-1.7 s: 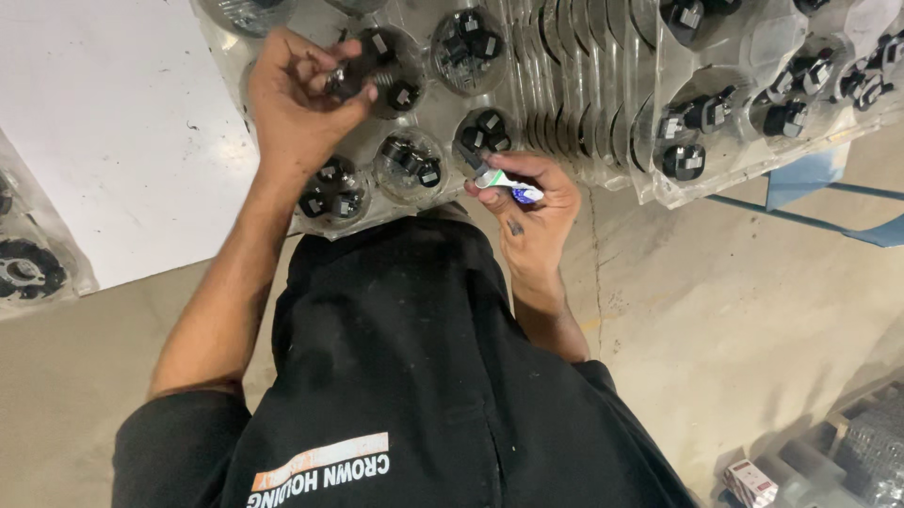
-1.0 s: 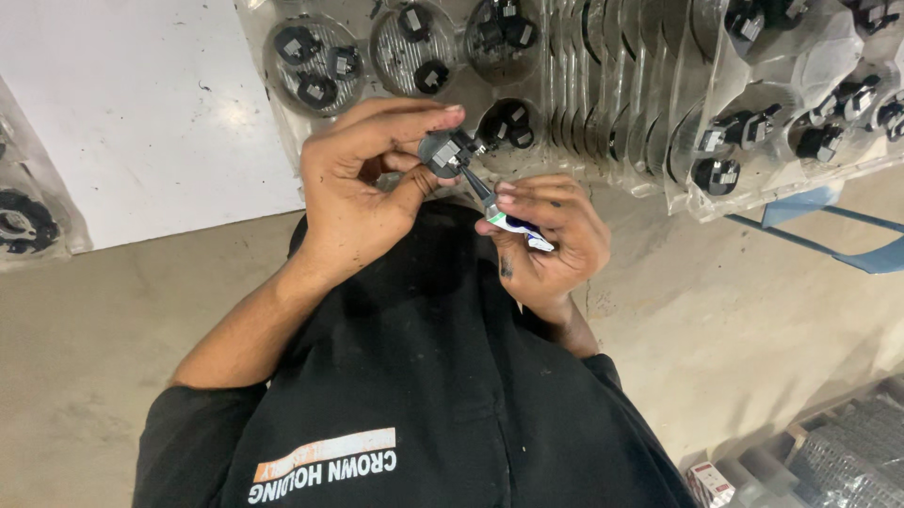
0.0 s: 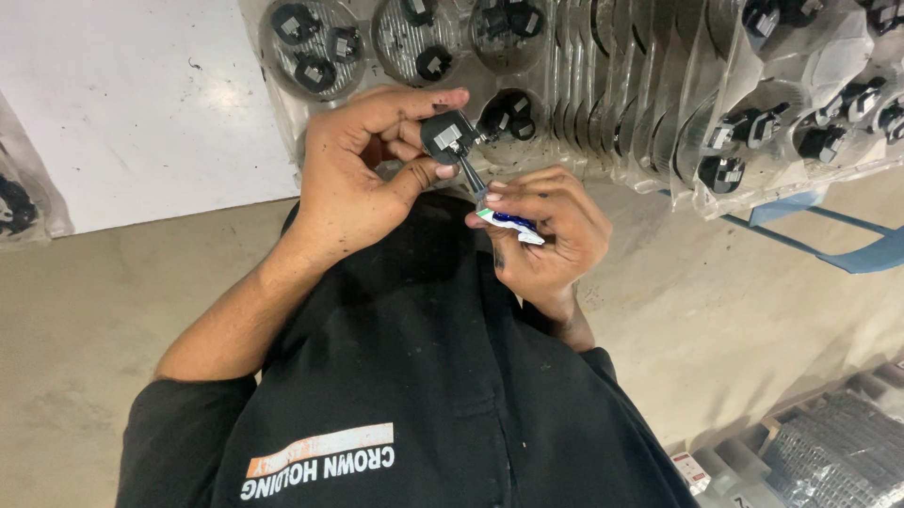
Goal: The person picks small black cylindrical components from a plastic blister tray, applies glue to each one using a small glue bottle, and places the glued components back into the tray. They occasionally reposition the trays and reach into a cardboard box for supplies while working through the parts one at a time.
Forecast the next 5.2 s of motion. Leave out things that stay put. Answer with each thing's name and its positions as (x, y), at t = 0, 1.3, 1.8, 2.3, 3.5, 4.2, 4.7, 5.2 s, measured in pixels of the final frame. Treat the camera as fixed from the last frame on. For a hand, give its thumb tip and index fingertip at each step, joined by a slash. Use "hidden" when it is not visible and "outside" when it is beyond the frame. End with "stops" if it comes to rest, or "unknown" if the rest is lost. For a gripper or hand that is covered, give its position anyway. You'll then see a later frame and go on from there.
glue tube with gray nozzle: (499, 217) (509, 219) (548, 200) (550, 193) (510, 222) (502, 234) (521, 236) (516, 237)
black cylindrical component: (446, 137) (455, 169) (386, 40) hidden (390, 40) stops
black cylindrical component: (417, 8) (417, 8) hidden hidden (460, 151) (455, 154) (471, 184) (466, 187)
left hand: (442, 159)/(453, 104) (437, 170)/(472, 157) (389, 61)/(378, 24) (400, 31)/(376, 5) (445, 167)/(469, 118) (457, 179)/(471, 121) (465, 209)/(484, 159) (451, 194)/(485, 169)
right hand: (480, 205)/(501, 201) (492, 205)/(511, 202) (520, 194)/(550, 184) (527, 192)/(557, 181) (486, 208)/(502, 203) (481, 221)/(497, 218) (497, 226)/(519, 223) (489, 228)/(511, 224)

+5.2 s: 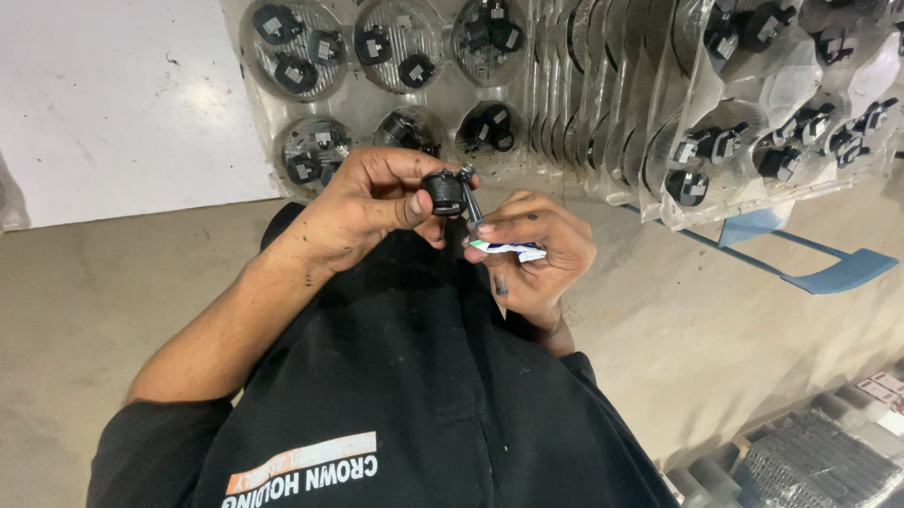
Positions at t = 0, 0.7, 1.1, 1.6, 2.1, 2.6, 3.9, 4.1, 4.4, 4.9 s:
glue tube with gray nozzle: (493, 246) (546, 248) (553, 251) (541, 210) (493, 225) (486, 241) (508, 246) (504, 249) (503, 250) (512, 223)
black cylindrical component: (444, 193) hidden hidden (405, 17) stops
black cylindrical component: (397, 127) (397, 127) (397, 127) (414, 143) (431, 159) (439, 177) (448, 199) (448, 205) (448, 205) (417, 162)
left hand: (429, 200)/(464, 178) (382, 67)/(379, 47) unknown
right hand: (466, 236)/(488, 233) (520, 240)/(547, 237) (527, 237)/(557, 232) (523, 201)/(528, 190) (476, 215)/(476, 213) (464, 232)/(466, 231) (487, 227)/(486, 227) (484, 235)/(481, 229) (479, 235)/(481, 233) (498, 215)/(494, 213)

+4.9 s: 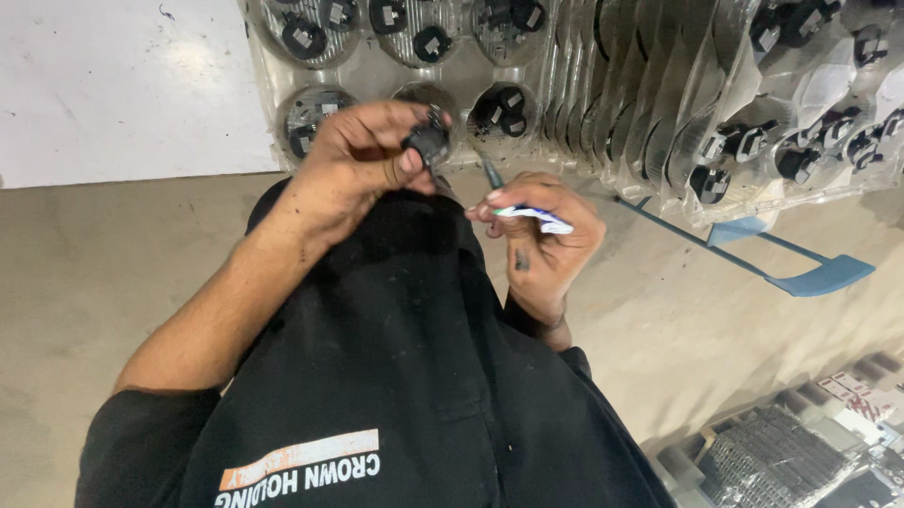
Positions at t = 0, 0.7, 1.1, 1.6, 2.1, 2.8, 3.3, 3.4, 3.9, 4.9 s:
glue tube with gray nozzle: (520, 210) (548, 197) (549, 190) (541, 192) (538, 186) (496, 217) (490, 229) (488, 228) (485, 230) (521, 171)
black cylindrical component: (427, 141) (430, 94) (401, 110) hidden hidden hidden hidden hidden hidden hidden
black cylindrical component: (436, 136) (436, 136) (436, 136) (436, 136) (416, 138) (387, 141) (433, 152) (433, 153) (429, 153) (411, 134)
left hand: (416, 154)/(432, 119) (437, 110)/(413, 74) (383, 132)/(387, 97) (380, 114)/(386, 94) (418, 149)/(425, 142) (443, 153)/(409, 106) (436, 174)/(439, 115) (431, 171)/(440, 116) (429, 175)/(434, 118) (402, 149)/(422, 107)
right hand: (505, 202)/(502, 200) (535, 194)/(536, 184) (535, 187)/(536, 175) (527, 186)/(531, 175) (527, 182)/(529, 169) (471, 210)/(477, 199) (471, 214)/(468, 212) (468, 213)/(467, 211) (473, 223)/(465, 218) (530, 171)/(532, 156)

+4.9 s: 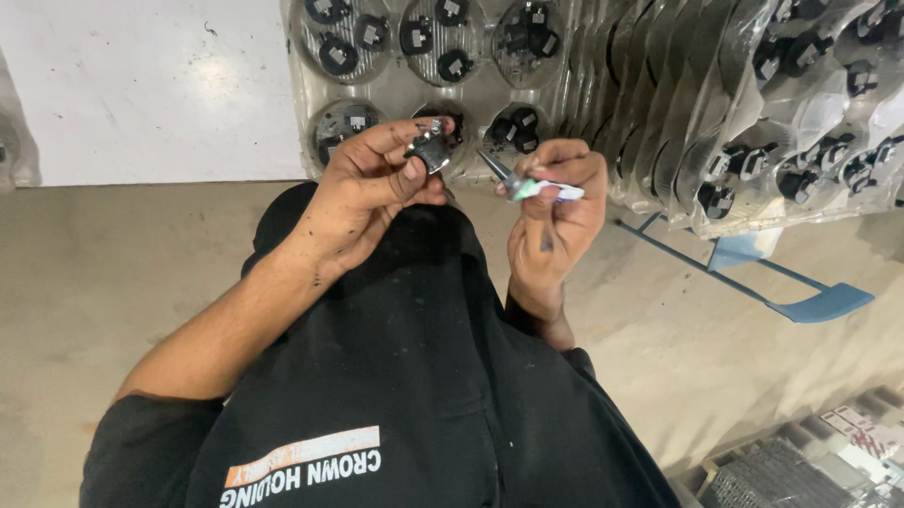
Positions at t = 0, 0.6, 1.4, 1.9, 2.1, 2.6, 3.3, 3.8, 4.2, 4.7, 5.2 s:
glue tube with gray nozzle: (534, 188) (502, 114) (500, 177) (491, 204) (494, 204) (497, 212) (541, 203) (528, 212) (537, 215) (523, 251) (513, 250)
black cylindrical component: (429, 150) (403, 130) (430, 173) (435, 188) (437, 188) (436, 189) (441, 151) stops
black cylindrical component: (449, 125) (449, 125) (449, 125) (449, 125) (449, 125) (449, 125) (435, 130) (429, 132) (423, 103) (457, 174) (464, 210)
left hand: (420, 163)/(440, 125) (398, 135)/(414, 111) (414, 172)/(445, 152) (420, 188)/(459, 170) (419, 187)/(461, 171) (414, 185)/(459, 172) (419, 153)/(433, 143) (414, 142)/(433, 120) (433, 123)/(431, 88) (450, 199)/(462, 152) (437, 217)/(476, 194)
right hand: (543, 187)/(544, 174) (523, 107)/(522, 94) (512, 175)/(526, 166) (498, 195)/(523, 196) (499, 194)/(521, 196) (502, 201)/(521, 207) (543, 207)/(568, 203) (533, 215)/(560, 212) (537, 219)/(558, 213) (521, 242)/(546, 251) (505, 241)/(536, 249)

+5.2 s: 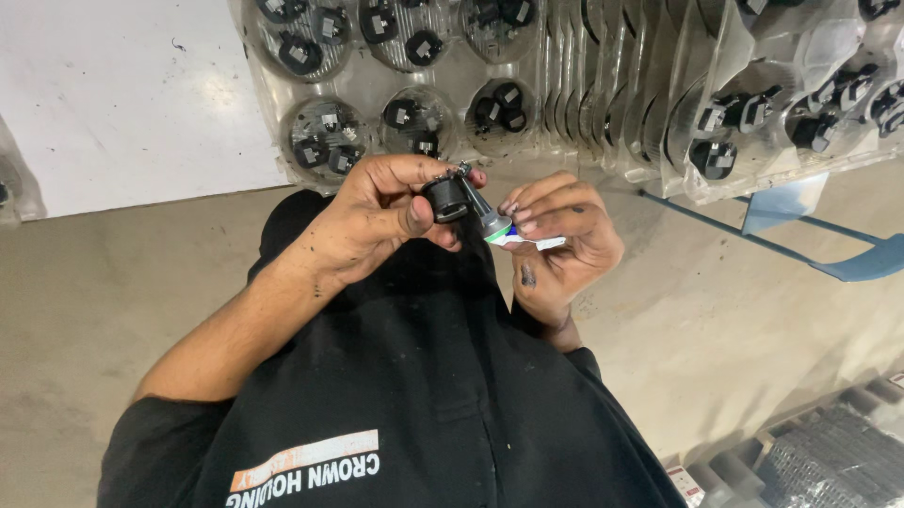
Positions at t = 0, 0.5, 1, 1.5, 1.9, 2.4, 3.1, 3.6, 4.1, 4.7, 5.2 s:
glue tube with gray nozzle: (507, 234) (500, 240) (507, 234) (488, 242) (492, 244) (492, 233) (576, 211) (625, 223) (631, 221) (615, 253) (614, 255)
black cylindrical component: (446, 198) (442, 198) (429, 163) (432, 172) (432, 172) (430, 161) (426, 126) (406, 106) (418, 111) (442, 119) (442, 119)
black cylindrical component: (486, 110) (486, 110) (486, 110) (486, 110) (486, 110) (486, 110) (486, 110) (486, 110) (481, 101) (674, 253) (693, 264)
left hand: (423, 207)/(466, 180) (413, 198)/(471, 185) (445, 188)/(444, 132) (444, 188)/(447, 137) (443, 190)/(447, 141) (444, 187)/(441, 129) (435, 139)/(414, 113) (419, 120)/(397, 81) (443, 98)/(437, 70) (545, 198)/(562, 159) (550, 206)/(570, 166)
right hand: (498, 225)/(531, 230) (491, 230)/(521, 236) (488, 236)/(525, 226) (476, 233)/(504, 237) (480, 233)/(508, 239) (492, 228)/(517, 231) (562, 215)/(598, 208) (603, 225)/(631, 208) (606, 219)/(629, 205) (602, 255)/(596, 241) (596, 249)/(594, 242)

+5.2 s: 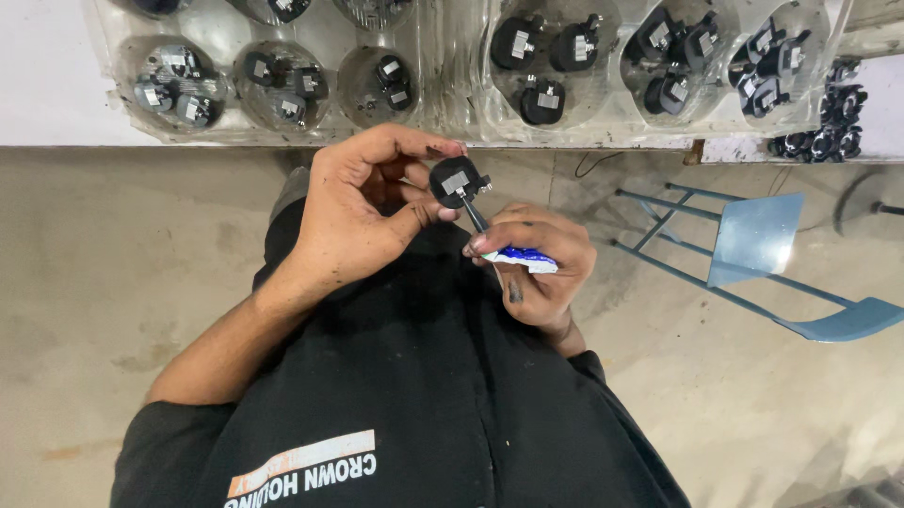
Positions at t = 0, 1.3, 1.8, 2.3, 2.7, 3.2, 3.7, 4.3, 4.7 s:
glue tube with gray nozzle: (503, 254) (500, 241) (499, 268) (498, 268) (491, 267) (515, 205) (522, 218) (540, 208) (539, 202)
black cylindrical component: (455, 181) (435, 189) (432, 219) (426, 227) (412, 230) (353, 113) (358, 85) hidden hidden
left hand: (441, 198)/(454, 150) (446, 212)/(452, 157) (435, 236)/(461, 199) (433, 239)/(462, 221) (414, 231)/(454, 216) (367, 124)/(350, 91) (356, 95)/(344, 65) (393, 105)/(405, 98) (392, 100)/(411, 88)
right hand: (485, 245)/(482, 237) (488, 236)/(486, 228) (487, 255)/(495, 250) (497, 278)/(495, 255) (486, 270)/(487, 254) (530, 215)/(507, 188) (522, 219)/(543, 205) (563, 214)/(561, 201) (541, 209)/(548, 185)

